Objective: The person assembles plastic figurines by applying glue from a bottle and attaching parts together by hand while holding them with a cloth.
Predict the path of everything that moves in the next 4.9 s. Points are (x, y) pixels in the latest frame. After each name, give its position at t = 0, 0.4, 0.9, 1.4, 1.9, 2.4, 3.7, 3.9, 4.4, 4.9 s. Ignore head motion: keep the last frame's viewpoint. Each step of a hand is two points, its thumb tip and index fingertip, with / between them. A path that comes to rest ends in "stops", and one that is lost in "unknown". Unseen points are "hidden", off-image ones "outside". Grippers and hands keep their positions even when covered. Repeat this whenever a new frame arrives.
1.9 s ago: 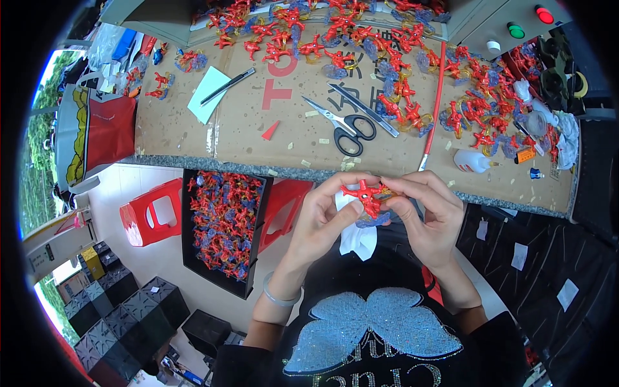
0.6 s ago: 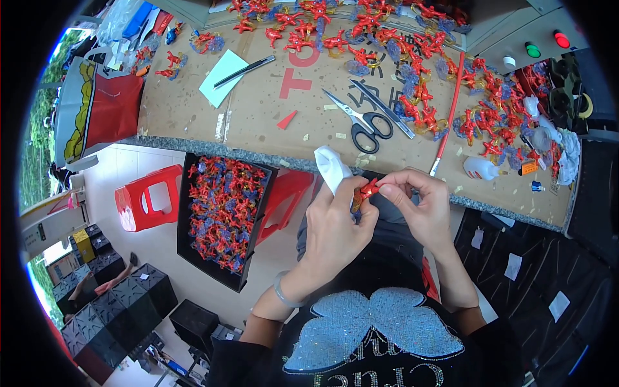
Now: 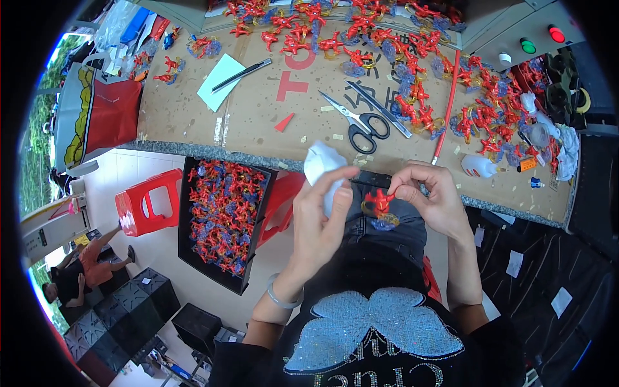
red figurine on blue and amber base: (381, 206) (380, 212) (379, 215) (387, 216) (393, 214) (396, 220) (392, 225) (393, 225) (386, 208) (394, 212)
white cloth: (325, 168) (356, 207) (356, 203) (361, 206) (373, 209) (372, 209) (365, 212) (365, 212) (363, 204) (372, 205)
white plastic glue bottle: (478, 165) (478, 165) (478, 165) (478, 165) (480, 165) (478, 195) (467, 234) (467, 235) (511, 196) (486, 174)
left hand: (354, 190)/(357, 174) (381, 219)/(382, 196) (381, 224)/(375, 190) (386, 219)/(378, 186) (386, 210)/(393, 180) (389, 223)/(394, 193) (388, 233)/(390, 200) (389, 233)/(390, 201) (379, 212)/(386, 174) (388, 213)/(393, 176)
right hand: (394, 188)/(394, 186) (386, 198)/(387, 196) (387, 208)/(386, 207) (395, 204)/(396, 196) (476, 171)/(508, 158) (479, 201)/(485, 169) (446, 248)/(460, 216) (452, 250)/(460, 214) (504, 215)/(500, 171) (475, 176)/(493, 158)

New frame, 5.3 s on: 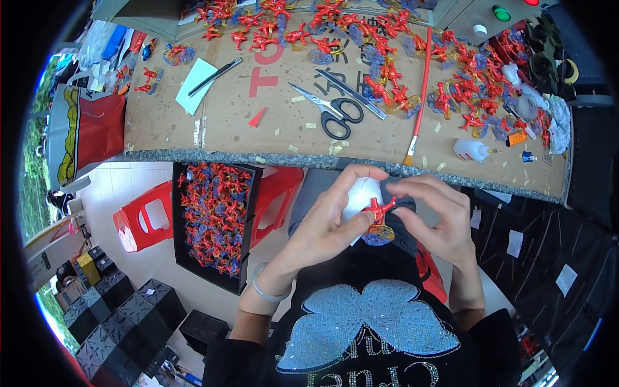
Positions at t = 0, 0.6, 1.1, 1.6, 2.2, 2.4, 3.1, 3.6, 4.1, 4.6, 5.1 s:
red figurine on blue and amber base: (378, 216) (366, 219) (367, 214) (366, 212) (365, 210) (360, 208) (355, 186) (353, 187) stops
white cloth: (360, 198) (345, 203) (346, 199) (347, 200) (341, 202) (342, 199) (320, 198) stops
left hand: (371, 216)/(381, 174) (358, 218)/(370, 191) (356, 211)/(367, 186) (361, 209)/(368, 189) (359, 209)/(374, 188) (353, 197)/(374, 176) (346, 204)/(334, 164) (357, 201)/(336, 170) (358, 199)/(336, 167) (353, 197)/(336, 167) (347, 194)/(336, 163)
right hand: (412, 209)/(409, 189) (385, 215)/(384, 205) (385, 211)/(384, 200) (385, 208)/(384, 198) (382, 206)/(382, 196) (378, 202)/(379, 190) (379, 190)/(382, 180) (377, 190)/(382, 183) stops

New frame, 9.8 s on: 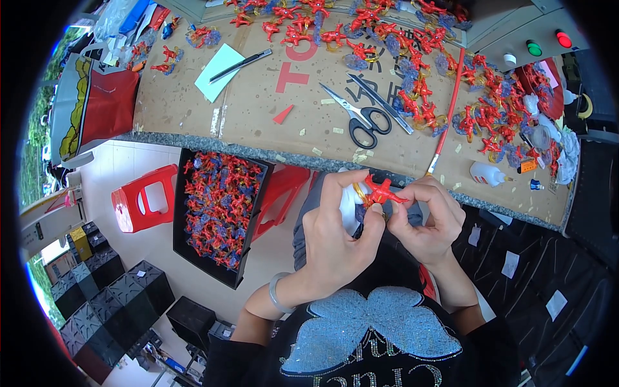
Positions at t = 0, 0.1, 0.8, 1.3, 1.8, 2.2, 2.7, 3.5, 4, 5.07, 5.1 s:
red figurine on blue and amber base: (376, 193) (375, 194) (376, 184) (381, 193) (381, 188) (381, 185) (373, 185) (373, 182) (378, 184) (374, 176) (377, 177)
white cloth: (348, 205) (347, 205) (343, 190) (354, 235) (351, 221) (347, 180) (340, 185) (339, 188) (343, 177) (340, 185) (341, 186)
left hand: (375, 205)/(362, 174) (375, 205)/(361, 174) (369, 188)/(365, 163) (361, 186)/(378, 171) (352, 175)/(382, 177) (360, 188)/(366, 173) (366, 190)/(353, 161) (365, 193)/(358, 167) (367, 200)/(366, 167) (372, 195)/(344, 153) (375, 197)/(347, 153)
right hand: (395, 200)/(406, 194) (395, 200)/(406, 194) (394, 189)/(402, 177) (398, 196)/(386, 166) (390, 197)/(383, 175) (387, 197)/(384, 180) (380, 202)/(383, 178) (381, 194)/(388, 177) (385, 199)/(388, 181) (399, 168)/(387, 152) (397, 168)/(386, 154)

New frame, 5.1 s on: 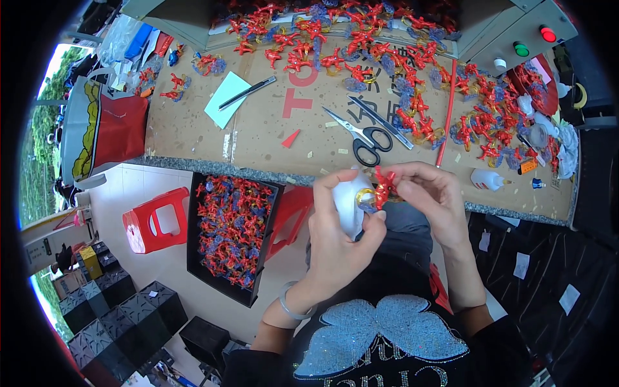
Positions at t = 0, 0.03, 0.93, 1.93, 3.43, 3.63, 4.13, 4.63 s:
red figurine on blue and amber base: (379, 192) (381, 193) (389, 202) (383, 191) (376, 192) stops
white cloth: (348, 202) (349, 202) (358, 215) (353, 210) (344, 191) (344, 189) (347, 191) (341, 203)
white plastic glue bottle: (486, 180) (486, 180) (486, 180) (490, 180) (444, 230) (443, 236) (442, 237) (491, 172)
left hand: (378, 209)/(350, 172) (381, 211)/(353, 173) (383, 223)/(382, 192) (380, 216)/(384, 184) (373, 221)/(377, 190) (372, 219)/(380, 189) (375, 220)/(382, 192) (364, 213)/(340, 185)
right hand: (401, 183)/(390, 169) (399, 183)/(388, 171) (396, 181)/(386, 183) (478, 177)/(494, 165) (424, 244)/(438, 211) (416, 248)/(440, 214) (414, 249)/(439, 218) (485, 178)/(492, 156)

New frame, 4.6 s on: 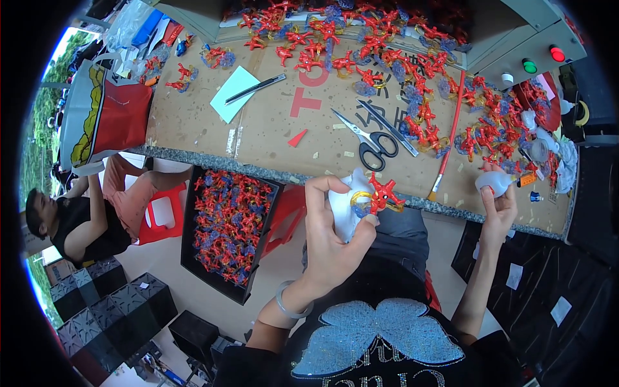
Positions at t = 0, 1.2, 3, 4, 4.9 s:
red figurine on blue and amber base: (379, 197) (393, 190) (389, 201) stops
white cloth: (346, 205) (327, 172) (335, 186) stops
left hand: (369, 217)/(347, 187) (369, 203)/(355, 174) (365, 202)/(361, 189) stops
right hand: (486, 188)/(494, 167) (401, 206)/(407, 191) (395, 214)/(404, 202) unknown

